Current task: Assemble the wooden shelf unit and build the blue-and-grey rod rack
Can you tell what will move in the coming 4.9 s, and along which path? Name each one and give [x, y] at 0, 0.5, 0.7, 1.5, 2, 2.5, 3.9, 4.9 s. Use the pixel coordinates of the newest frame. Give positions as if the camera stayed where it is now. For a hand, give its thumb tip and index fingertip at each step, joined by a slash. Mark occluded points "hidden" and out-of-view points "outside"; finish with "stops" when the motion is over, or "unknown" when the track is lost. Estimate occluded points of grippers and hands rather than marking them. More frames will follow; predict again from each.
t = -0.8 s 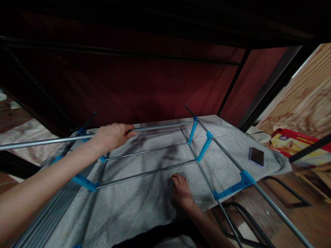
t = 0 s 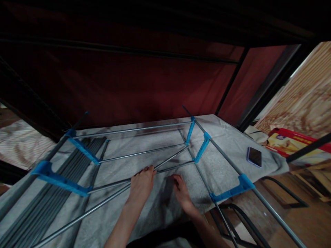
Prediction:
grey metal rod: [127, 188] [138, 191] [139, 190] [142, 191] [142, 192] [143, 189] [147, 187] [144, 190]
left hand: [154, 171]/[153, 171] [153, 184]/[156, 180] [149, 186]/[155, 181] [132, 197]/[135, 193] [134, 199]/[136, 195] [133, 199]/[133, 194] [132, 196]/[140, 189] [138, 196]/[140, 193]

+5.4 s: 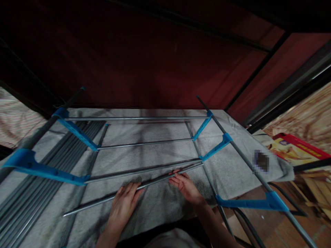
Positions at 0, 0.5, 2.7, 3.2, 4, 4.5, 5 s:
grey metal rod: [147, 185] [144, 187] [142, 184] [142, 184] [142, 182] [142, 190] [142, 187]

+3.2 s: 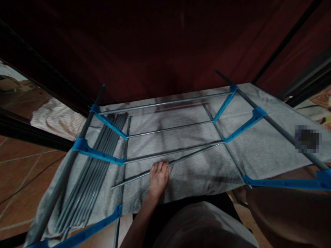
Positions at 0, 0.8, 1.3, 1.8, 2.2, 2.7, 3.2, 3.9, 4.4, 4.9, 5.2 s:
grey metal rod: [168, 163] [168, 161] [169, 168] [168, 165] [169, 163] [170, 160] [170, 160] [168, 157] [168, 157] [168, 152] [166, 148]
left hand: [168, 168]/[169, 163] [166, 167]/[167, 162] [168, 172]/[168, 167] [167, 169]/[167, 166] [165, 168]/[166, 161] [159, 168]/[160, 164] [164, 168]/[163, 163] [157, 166]/[155, 162] [159, 163]/[158, 160] [162, 160]/[161, 155] [164, 154]/[162, 149]

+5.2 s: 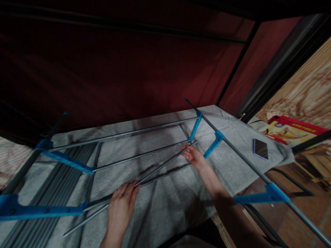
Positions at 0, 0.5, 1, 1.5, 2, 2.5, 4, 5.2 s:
grey metal rod: [142, 180] [140, 172] [139, 170] [139, 165] [138, 164] [138, 161] [136, 159] [133, 144]
left hand: [138, 189]/[138, 183] [138, 179]/[137, 173] [136, 175]/[135, 170] [136, 170]/[136, 165] [137, 168]/[136, 162] [136, 165]/[136, 159] [136, 160]/[139, 155] [132, 146]/[135, 142]
right hand: [186, 147]/[186, 146] [183, 138]/[182, 136] [182, 137]/[181, 135] [182, 134]/[182, 133] [183, 133]/[183, 131] [185, 133]/[185, 132] [192, 133]/[196, 125] [192, 133]/[197, 124]

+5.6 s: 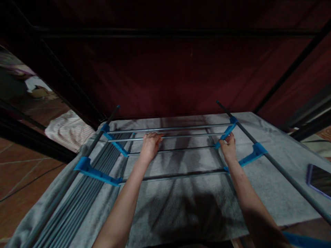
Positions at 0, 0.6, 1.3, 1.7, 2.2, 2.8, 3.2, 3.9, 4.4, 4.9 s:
grey metal rod: [164, 138] [164, 138] [164, 139] [169, 140] [170, 139] [170, 143] [169, 144] [162, 147] [166, 150] [166, 150]
left hand: [161, 139]/[164, 137] [161, 140]/[164, 137] [157, 142]/[162, 138] [115, 148]/[114, 148] [103, 137]/[114, 140] [128, 152]/[126, 148] [156, 149]/[157, 145] [153, 151]/[151, 150] [159, 153]/[157, 152] [160, 152]/[157, 151]

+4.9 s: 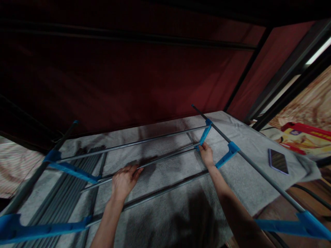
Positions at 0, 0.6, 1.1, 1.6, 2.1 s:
left hand: [141, 169]/[138, 168] [141, 164]/[138, 163] [142, 165]/[139, 165] [134, 168]/[133, 165] [62, 179]/[87, 174]
right hand: [199, 146]/[198, 146] [199, 146]/[198, 145] [193, 155]/[196, 145] [163, 161]/[154, 159] [163, 160]/[155, 159]

